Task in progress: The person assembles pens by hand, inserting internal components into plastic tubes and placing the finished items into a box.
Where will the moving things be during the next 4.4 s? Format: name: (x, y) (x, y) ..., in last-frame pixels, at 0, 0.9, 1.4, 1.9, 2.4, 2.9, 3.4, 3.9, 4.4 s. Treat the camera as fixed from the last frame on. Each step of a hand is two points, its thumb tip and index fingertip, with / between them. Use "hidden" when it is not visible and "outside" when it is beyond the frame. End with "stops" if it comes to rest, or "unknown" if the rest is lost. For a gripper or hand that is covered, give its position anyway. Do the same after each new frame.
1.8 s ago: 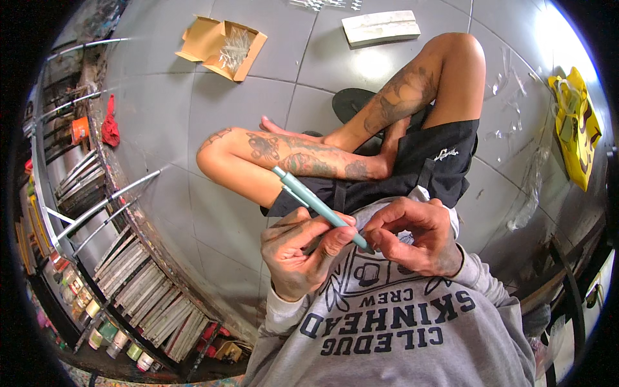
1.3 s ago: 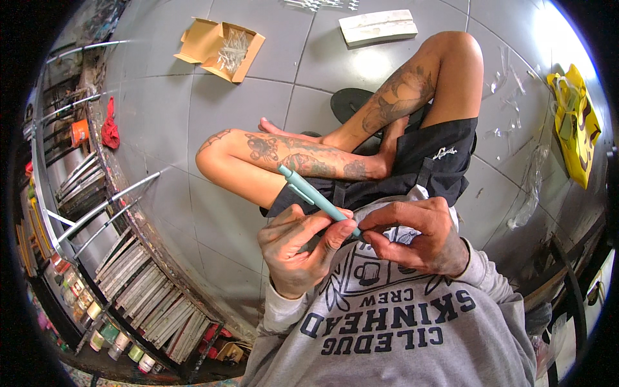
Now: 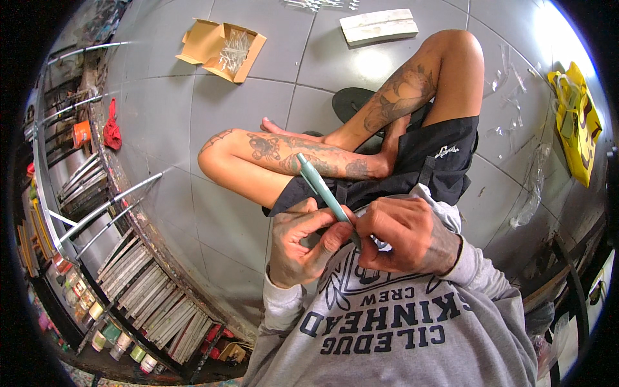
teal click pen: (329, 199) (297, 195) (319, 178) (333, 179) (339, 181) (334, 179) (333, 178) (331, 183) (333, 183)
left hand: (347, 226)/(347, 218) (354, 223)/(349, 209) (365, 238)/(349, 226) (367, 241)/(356, 234) (366, 240)/(356, 235) (360, 235)/(356, 227) (357, 236)/(358, 229) stops
right hand: (368, 243)/(369, 231) (364, 235)/(365, 218) (373, 228)/(367, 214) (373, 224)/(371, 216) (369, 220)/(371, 213) (367, 214)/(365, 208) (363, 210)/(360, 204) (358, 202)/(357, 197) (357, 198)/(358, 192)

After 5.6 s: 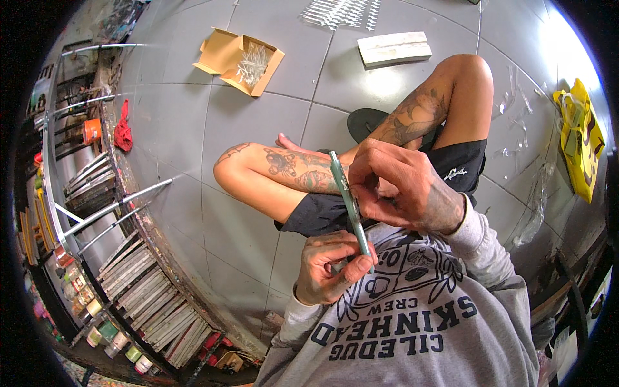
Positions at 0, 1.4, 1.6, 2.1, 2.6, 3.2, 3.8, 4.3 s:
teal click pen: (352, 210) (353, 214) (353, 214) (351, 216) (353, 219) (355, 222) stops
clear plastic film strip: (354, 203) (346, 182) (345, 180) (339, 174) (337, 165) (338, 162) (341, 160) (343, 160)
left hand: (368, 260)/(372, 260) (370, 269)/(372, 266) (370, 270)/(372, 266) (368, 272)/(370, 270) (368, 272)/(370, 271) (369, 274)/(371, 272) stops
right hand: (360, 197)/(368, 184) (353, 167)/(353, 158) (353, 163)/(351, 157) (348, 156)/(350, 148) (349, 148)/(348, 141) (348, 143)/(348, 135) (349, 140)/(350, 131) (349, 133)/(350, 124)

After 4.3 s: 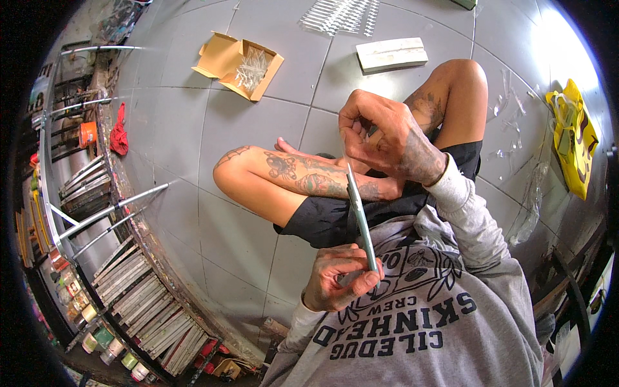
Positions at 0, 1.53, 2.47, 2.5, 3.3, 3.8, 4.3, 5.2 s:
teal click pen: (362, 224) (366, 226) (366, 228) (366, 228) (366, 230) (372, 234) (218, 219) (256, 228)
left hand: (375, 276)/(378, 275) (378, 279)/(380, 279) (377, 281)/(381, 281) (377, 281)/(381, 281) (376, 281)/(380, 282) (378, 282)/(382, 280) (255, 218)/(265, 215) (264, 229)/(266, 223)
right hand: (352, 134)/(354, 125) (351, 128)/(355, 117) (351, 123)/(354, 114) (351, 123)/(354, 114) (352, 119)/(354, 110) (389, 93)/(391, 84) (535, 143)/(534, 140) (505, 200)/(507, 197)

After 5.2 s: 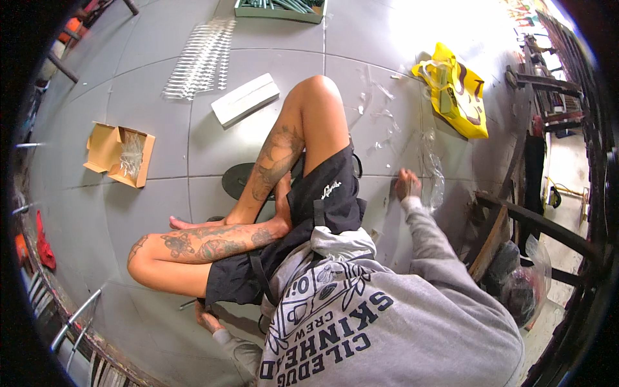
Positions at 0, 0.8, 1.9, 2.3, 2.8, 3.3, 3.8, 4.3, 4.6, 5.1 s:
teal click pen: hidden (196, 271) (186, 256) (148, 295) (170, 283) (167, 276) (166, 282) (173, 289) (174, 302) (181, 291)
left hand: (198, 302)/(199, 296) (223, 292)/(226, 287) (193, 256)/(194, 262) (150, 300)/(151, 295) (166, 292)/(169, 281) (169, 290)/(165, 275) (172, 307)/(175, 280) (162, 312)/(177, 281) (188, 307)/(189, 290) (198, 293)/(189, 283)
right hand: (407, 179)/(409, 175) (332, 157)/(325, 141) (247, 293)/(230, 295) (189, 299)/(180, 280) (212, 295)/(208, 289) (214, 296)/(204, 287) (216, 309)/(207, 297) (222, 307)/(224, 297) (196, 313)/(173, 283) (181, 306)/(166, 289)

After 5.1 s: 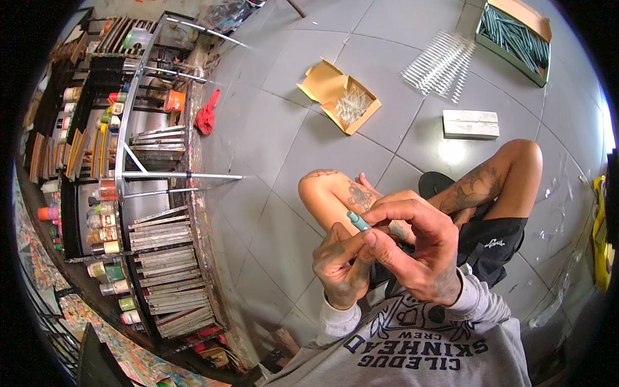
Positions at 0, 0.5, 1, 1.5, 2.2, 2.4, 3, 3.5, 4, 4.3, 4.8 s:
teal click pen: (366, 229) (370, 229) (378, 242) (377, 243) (382, 248) (382, 250) (383, 257) (384, 259) (384, 261) (384, 261) (358, 237)
left hand: (378, 240)/(373, 228) (377, 240)/(374, 236) (385, 249)/(379, 232) (383, 248)/(375, 231) (391, 257)/(379, 237) (388, 257)/(378, 237) (387, 262)/(387, 244) (388, 264)/(390, 246) (387, 265)/(391, 246) (389, 265)/(392, 246) (353, 238)/(366, 226)
right hand: (369, 238)/(371, 219) (378, 235)/(382, 219) (379, 241)/(383, 230) (388, 236)/(388, 223) (390, 229)/(394, 225) (392, 230)/(394, 225) (385, 235)/(392, 228) (387, 238)/(395, 230) (390, 237)/(395, 230) (389, 242)/(395, 231) (406, 235)/(409, 216)

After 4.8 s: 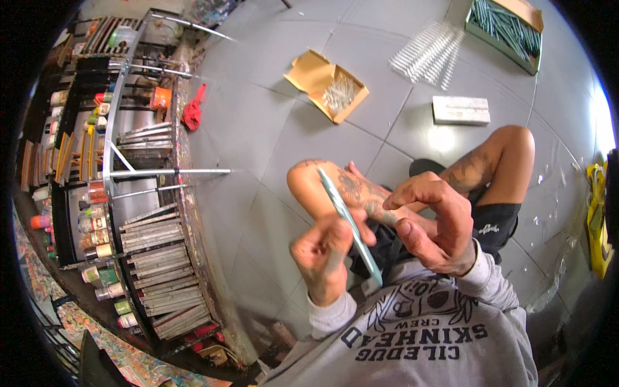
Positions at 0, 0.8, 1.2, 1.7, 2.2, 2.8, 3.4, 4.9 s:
teal click pen: (350, 225) (318, 246) (322, 262) (325, 265) (327, 275) (328, 277) (363, 277) (371, 231)
left hand: (345, 227)/(357, 214) (319, 255)/(325, 229) (331, 262)/(331, 244) (331, 272)/(331, 247) (336, 283)/(331, 256) (335, 280)/(331, 257) (332, 249)/(364, 232) (375, 238)/(369, 231)
right hand: (400, 222)/(402, 202) (379, 249)/(390, 235) (380, 246)/(387, 235) (381, 248)/(391, 234) (382, 247)/(391, 236) (384, 253)/(392, 245) (410, 244)/(416, 238) (389, 234)/(387, 224)

